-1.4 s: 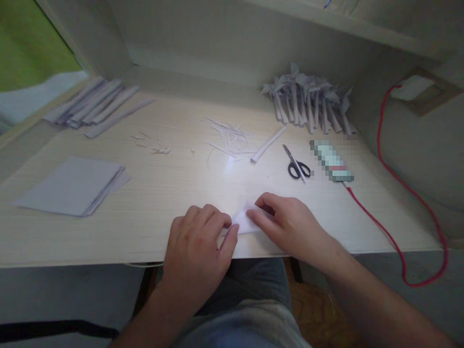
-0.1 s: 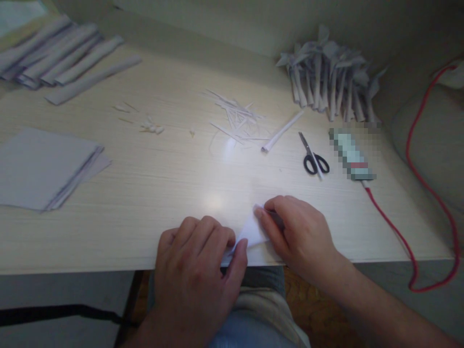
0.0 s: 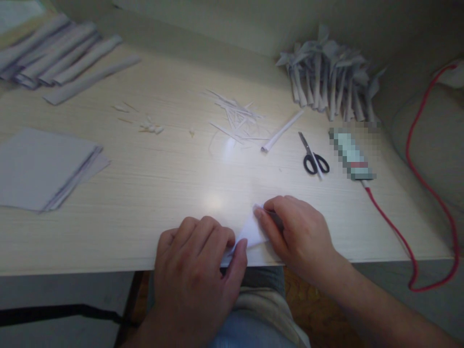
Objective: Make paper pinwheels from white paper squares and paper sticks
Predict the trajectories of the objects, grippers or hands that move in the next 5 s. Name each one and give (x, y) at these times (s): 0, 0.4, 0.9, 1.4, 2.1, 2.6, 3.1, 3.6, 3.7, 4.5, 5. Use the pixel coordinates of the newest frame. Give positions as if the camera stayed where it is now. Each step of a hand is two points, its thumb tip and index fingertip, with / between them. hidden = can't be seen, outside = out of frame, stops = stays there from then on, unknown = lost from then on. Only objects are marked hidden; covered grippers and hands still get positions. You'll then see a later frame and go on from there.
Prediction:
left hand: (237, 240)/(231, 251) (237, 239)/(232, 250) (234, 244)/(235, 246) (233, 258)/(243, 254) (231, 249)/(239, 250) (229, 251)/(232, 258) (227, 248)/(229, 258) (227, 254)/(234, 257) (227, 255)/(234, 258) (230, 252)/(232, 260) (229, 246)/(230, 254)
right hand: (259, 211)/(267, 219) (260, 211)/(265, 219) (260, 212)/(265, 218) (260, 212)/(266, 219) (268, 223)/(274, 225) (264, 227)/(265, 233) (256, 222)/(258, 223) (275, 253)/(267, 251) (280, 258)/(268, 256) (255, 222)/(257, 221) (254, 221)/(257, 222)

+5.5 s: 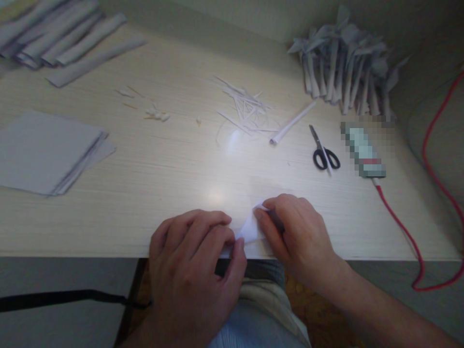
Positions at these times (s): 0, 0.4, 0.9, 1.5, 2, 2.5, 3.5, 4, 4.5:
folded white paper square: (249, 228) (249, 228) (249, 230) (248, 230) (251, 225) (257, 226) (282, 259) (321, 144) (297, 128)
left hand: (235, 237)/(236, 243) (234, 236)/(236, 243) (234, 238)/(236, 236) (232, 240)/(240, 234) (242, 253)/(258, 245) (243, 257)/(260, 247) (265, 253)/(264, 246) (326, 137)/(295, 147) (304, 115)/(274, 139)
right hand: (260, 213)/(262, 217) (262, 213)/(263, 217) (261, 212)/(263, 216) (261, 214)/(262, 216) (261, 214)/(263, 212) (275, 220)/(267, 215) (321, 251)/(306, 242) (347, 125)/(329, 136) (327, 100)/(316, 123)

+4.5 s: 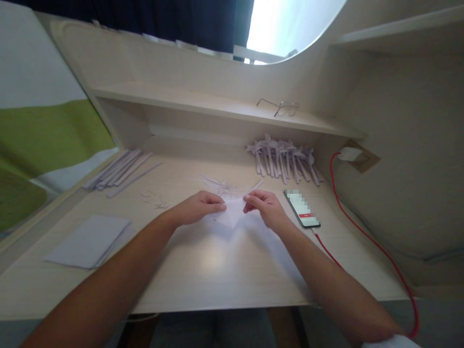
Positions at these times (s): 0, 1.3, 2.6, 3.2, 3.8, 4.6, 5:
folded white paper square: (232, 212) (223, 209) (219, 196) (216, 191) (196, 177) (209, 192) (209, 192)
black-handled scissors: (270, 215) (270, 215) (264, 215) (251, 215) (239, 187) (243, 217) (242, 218)
left hand: (229, 208)/(222, 218) (219, 210)/(218, 212) (216, 192)/(211, 206) (214, 195)/(208, 204) (197, 181)/(195, 184) (208, 194)/(203, 202) (208, 196)/(204, 202)
right hand: (244, 197)/(245, 206) (237, 221)/(237, 226) (264, 228)/(270, 232) (245, 231)/(251, 229) (223, 197)/(229, 174) (235, 234)/(250, 231) (235, 235)/(251, 232)

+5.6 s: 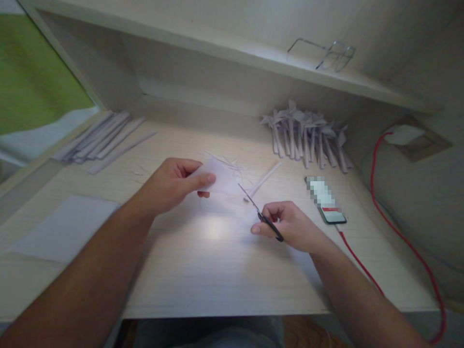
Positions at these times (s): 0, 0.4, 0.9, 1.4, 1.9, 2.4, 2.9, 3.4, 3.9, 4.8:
folded white paper square: (218, 178) (217, 178) (220, 180) (225, 186) (227, 187) (230, 186) (244, 236) (222, 252) (221, 231) (238, 251)
black-handled scissors: (260, 214) (261, 213) (259, 217) (258, 214) (257, 214) (281, 207) stops
left hand: (216, 180)/(208, 192) (215, 179)/(207, 192) (218, 182)/(210, 194) (225, 187)/(213, 200) (226, 187)/(213, 202) (228, 187)/(219, 200) (237, 250)/(235, 248) (204, 276)/(201, 249) (207, 251)/(199, 226) (219, 264)/(227, 263)
right hand: (249, 231)/(274, 229) (249, 231)/(272, 231) (248, 234)/(269, 233) (246, 232)/(267, 232) (244, 232)/(262, 231) (285, 212)/(291, 213) (259, 260)/(260, 260) (244, 262)/(242, 267) (242, 243)/(229, 232) (243, 265)/(241, 264)

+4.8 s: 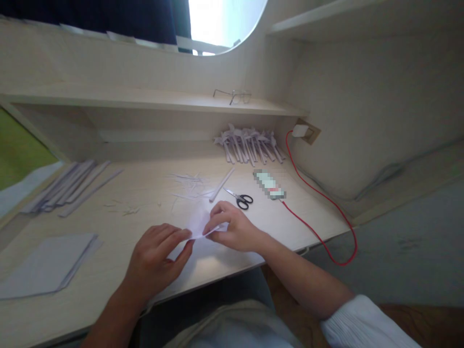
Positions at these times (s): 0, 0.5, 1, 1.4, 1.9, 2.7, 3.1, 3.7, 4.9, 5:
folded white paper square: (200, 228) (212, 261) (207, 258) (200, 256) (199, 256) (198, 258) (200, 256) (205, 255) stops
left hand: (189, 242)/(192, 236) (198, 267)/(207, 263) (201, 275)/(205, 272) (197, 260)/(194, 269) (195, 258)/(189, 268) (192, 259)/(189, 265) (192, 259)/(196, 250) (194, 265)/(205, 253) (186, 273)/(199, 262) (186, 275)/(200, 263)
right hand: (206, 236)/(204, 235) (225, 269)/(215, 263) (213, 263)/(214, 263) (206, 245)/(213, 252) (204, 242)/(211, 248) (205, 242)/(211, 246) (206, 241)/(212, 246) (205, 242)/(210, 237) (229, 277)/(222, 258) (231, 276)/(224, 257)

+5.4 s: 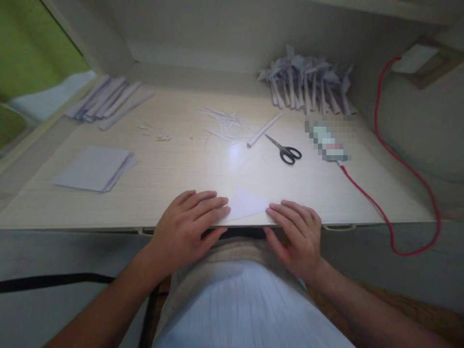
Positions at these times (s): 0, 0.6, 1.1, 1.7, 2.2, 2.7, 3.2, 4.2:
folded white paper square: (244, 206) (242, 212) (231, 166) (232, 111) (232, 120) (215, 115) (219, 112) (219, 122)
black-handled scissors: (284, 151) (284, 151) (284, 151) (284, 151) (280, 149) (273, 148) (310, 106) (269, 106)
left hand: (220, 226)/(229, 212) (225, 224)/(241, 225) (218, 159)/(227, 158) (231, 102)/(222, 101) (232, 114)/(226, 119) (221, 125)/(217, 132) (221, 122)/(218, 132) (223, 130)/(214, 145)
right hand: (269, 227)/(266, 212) (264, 225)/(258, 211) (266, 168)/(245, 158) (288, 143)/(287, 142) (286, 154)/(289, 149) (282, 153)/(285, 159) (309, 115)/(306, 128) (253, 125)/(251, 130)

